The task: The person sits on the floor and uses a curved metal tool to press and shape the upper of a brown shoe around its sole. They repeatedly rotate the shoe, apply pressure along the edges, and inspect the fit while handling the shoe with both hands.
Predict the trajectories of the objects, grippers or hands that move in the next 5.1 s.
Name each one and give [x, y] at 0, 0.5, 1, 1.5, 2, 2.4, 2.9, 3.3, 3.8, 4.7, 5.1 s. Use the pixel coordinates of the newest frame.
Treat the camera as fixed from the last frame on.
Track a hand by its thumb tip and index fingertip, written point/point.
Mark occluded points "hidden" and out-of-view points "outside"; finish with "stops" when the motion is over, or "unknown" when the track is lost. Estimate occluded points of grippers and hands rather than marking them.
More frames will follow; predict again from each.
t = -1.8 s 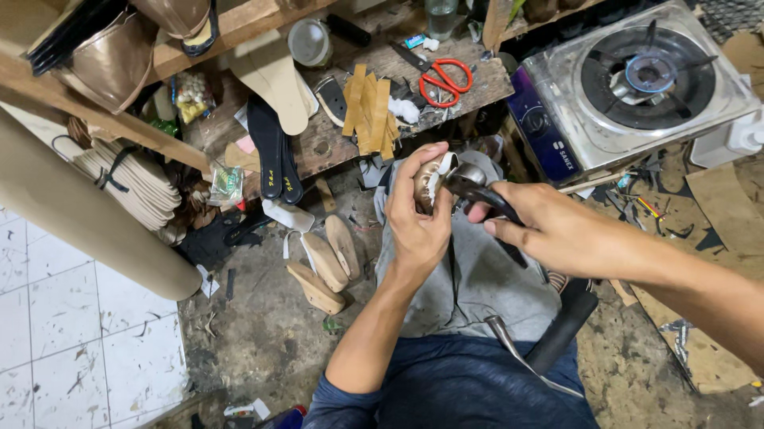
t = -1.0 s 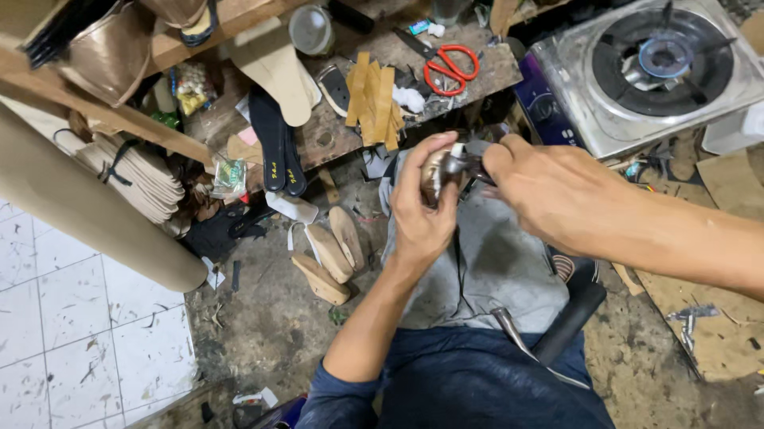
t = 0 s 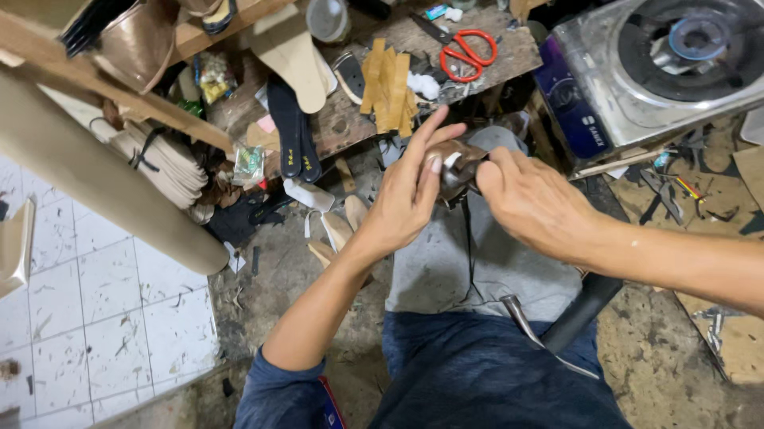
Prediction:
black metal pincers: [470, 179] [468, 181] [463, 186] [455, 191] [459, 199] [462, 211] [482, 221] [460, 204] [453, 195] [454, 198] [446, 199]
left hand: [435, 158]/[441, 106] [441, 158]/[441, 103] [435, 164]/[427, 110] [428, 171]/[417, 116] [423, 186]/[414, 125] [417, 186]/[409, 138] [438, 195]/[431, 140] [423, 182]/[412, 129] [426, 184]/[420, 124] [424, 178]/[419, 116] [422, 184]/[421, 122]
right hand: [500, 192]/[499, 179] [485, 194]/[487, 173] [476, 200]/[478, 176] [467, 211]/[473, 186] [458, 219]/[470, 202] [457, 231]/[467, 230] [468, 248]/[466, 230] [455, 216]/[472, 196] [498, 215]/[484, 192] [452, 213]/[471, 197] [476, 216]/[474, 202]

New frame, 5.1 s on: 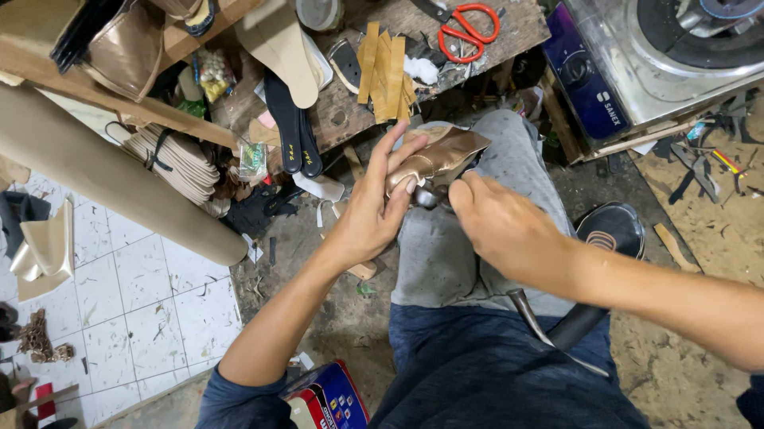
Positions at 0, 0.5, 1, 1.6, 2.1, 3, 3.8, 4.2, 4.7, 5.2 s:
bronze-brown shoe on a wooden last: [438, 157] [438, 160] [439, 161] [435, 161] [450, 218] [468, 215] [472, 211] stops
black metal pincers: [437, 198] [438, 204] [436, 212] [431, 316] [456, 312] stops
curved metal hammer with black handle: [574, 324] [574, 324] [574, 324] [574, 324] [572, 329] [507, 211] [654, 290] [623, 225] [550, 210] [528, 182]
left hand: [408, 185]/[402, 121] [413, 185]/[407, 128] [409, 192]/[400, 134] [403, 183]/[401, 127] [450, 194]/[475, 164] [444, 120]/[488, 146] [439, 124]/[491, 147] stops
right hand: [468, 215]/[465, 200] [438, 223]/[454, 203] [427, 226]/[449, 221] [435, 335]/[440, 302] [608, 332]/[581, 289] [497, 231]/[505, 211] [549, 251]/[556, 219] [569, 233]/[567, 204] [520, 201]/[519, 200] [509, 211]/[517, 203]

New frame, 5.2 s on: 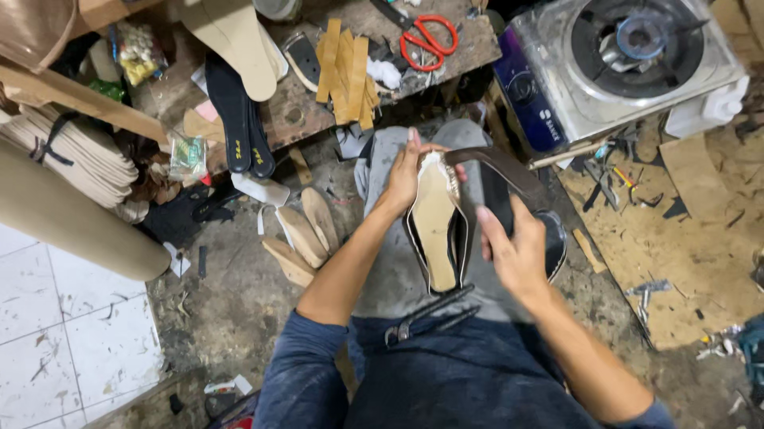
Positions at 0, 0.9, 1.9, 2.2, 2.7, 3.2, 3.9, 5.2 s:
bronze-brown shoe on a wooden last: [437, 220] [435, 219] [438, 222] [431, 219] [382, 191] [392, 185] [381, 185] [354, 184]
curved metal hammer with black handle: [498, 188] [507, 198] [480, 182] [533, 195] [499, 174] [503, 180] [446, 142] [412, 126]
left hand: [407, 131]/[449, 153] [404, 134]/[448, 157] [405, 143]/[437, 152] [433, 203]/[425, 176] [389, 179]/[380, 152] [395, 180]/[382, 155] [374, 170]/[364, 151] [329, 173]/[317, 151]
right hand: [476, 216]/[481, 208] [484, 226]/[481, 225] [474, 208]/[479, 210] [513, 216]/[520, 205] [490, 211]/[492, 190] [485, 211]/[496, 181] [457, 191]/[457, 156] [423, 162]/[429, 184]

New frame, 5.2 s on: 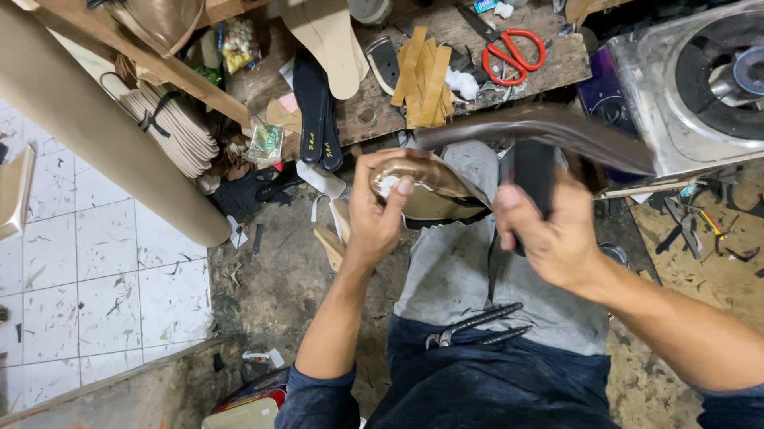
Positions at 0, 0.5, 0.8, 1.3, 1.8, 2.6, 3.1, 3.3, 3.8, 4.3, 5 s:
bronze-brown shoe on a wooden last: [430, 193] [429, 190] [426, 189] [429, 184] [427, 177] [447, 174] [502, 223] [556, 250] [528, 242] [561, 239] [547, 241]
curved metal hammer with black handle: [534, 155] [544, 155] [524, 166] [514, 202] [496, 196] [539, 228] [633, 332] stops
left hand: [409, 179]/[400, 157] [401, 173]/[395, 156] [403, 173]/[396, 152] [402, 158]/[397, 141] [418, 162]/[390, 127] [442, 167]/[419, 124] [465, 177]/[479, 125] [530, 178]/[563, 119] [492, 103]/[526, 166] [534, 167]/[560, 118] [527, 169]/[544, 122]
right hand: [509, 182]/[510, 205] [519, 180]/[515, 190] [502, 197]/[505, 213] [483, 214]/[493, 208] [475, 217]/[486, 198] [517, 246]/[522, 238] [607, 278]/[598, 249] [628, 296]/[543, 260] [545, 302]/[564, 256] [587, 294]/[566, 245] [574, 291]/[563, 248]

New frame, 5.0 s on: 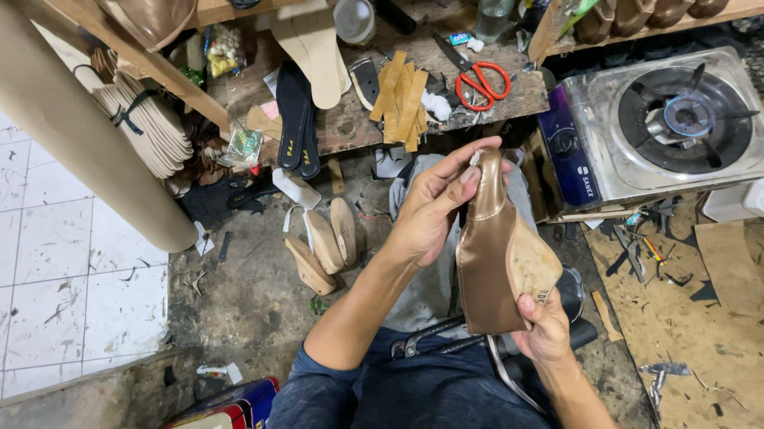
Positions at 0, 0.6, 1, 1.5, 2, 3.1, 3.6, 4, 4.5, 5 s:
bronze-brown shoe on a wooden last: [499, 250] [498, 249] [498, 250] [499, 249] [499, 254] [507, 244] [518, 278] [513, 278] [519, 228] [495, 197]
left hand: [479, 179]/[497, 141] [478, 180]/[502, 141] [476, 184]/[499, 138] [466, 173]/[493, 127] [473, 180]/[494, 135] [484, 205]/[484, 164] [520, 240]/[513, 185] [515, 236]/[510, 188] [461, 216]/[464, 194] [470, 250]/[466, 208]
right hand: [524, 300]/[516, 261] [524, 302]/[518, 258] [525, 302]/[517, 259] [529, 305]/[517, 263] [527, 313]/[500, 260] [525, 301]/[520, 249] [541, 290]/[486, 301] [532, 291]/[480, 302] [557, 275]/[515, 242] [472, 306]/[517, 239]

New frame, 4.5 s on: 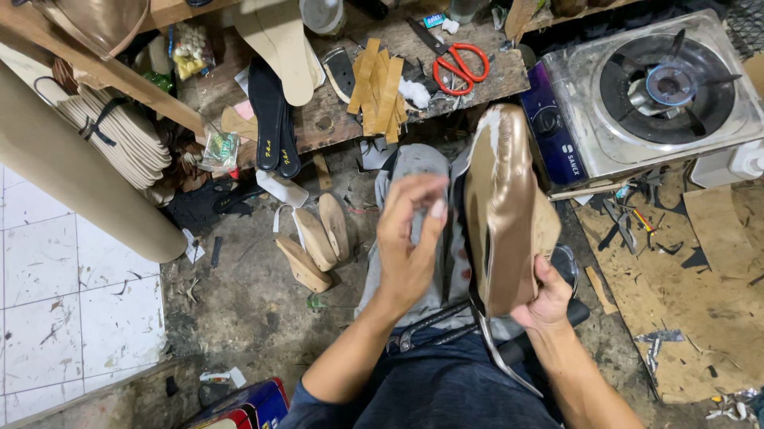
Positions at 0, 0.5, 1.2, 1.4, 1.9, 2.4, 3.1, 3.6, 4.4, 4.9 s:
bronze-brown shoe on a wooden last: [504, 212] [477, 183] [487, 213] [453, 233] [450, 232] [434, 149] [448, 134] [460, 140] [455, 249] [453, 257]
black metal pincers: [430, 331] [430, 331] [430, 331] [430, 331] [430, 331] [414, 336] [496, 233] [485, 195] [452, 344] [452, 344]
left hand: [441, 206]/[443, 183] [455, 239]/[449, 196] [457, 268]/[438, 194] [472, 248]/[461, 174] [455, 229]/[455, 169] [444, 161]/[421, 89] [463, 162]/[456, 103] [468, 165]/[470, 114] [451, 224]/[446, 184] [465, 265]/[449, 192]
right hand: [544, 257]/[502, 226] [461, 295]/[500, 225] [479, 241]/[497, 169] [462, 229]/[473, 187] [485, 217]/[477, 188] [425, 337]/[423, 311] [472, 244]/[481, 231] [461, 201]/[468, 191] [466, 281]/[473, 237] [475, 254]/[477, 267]

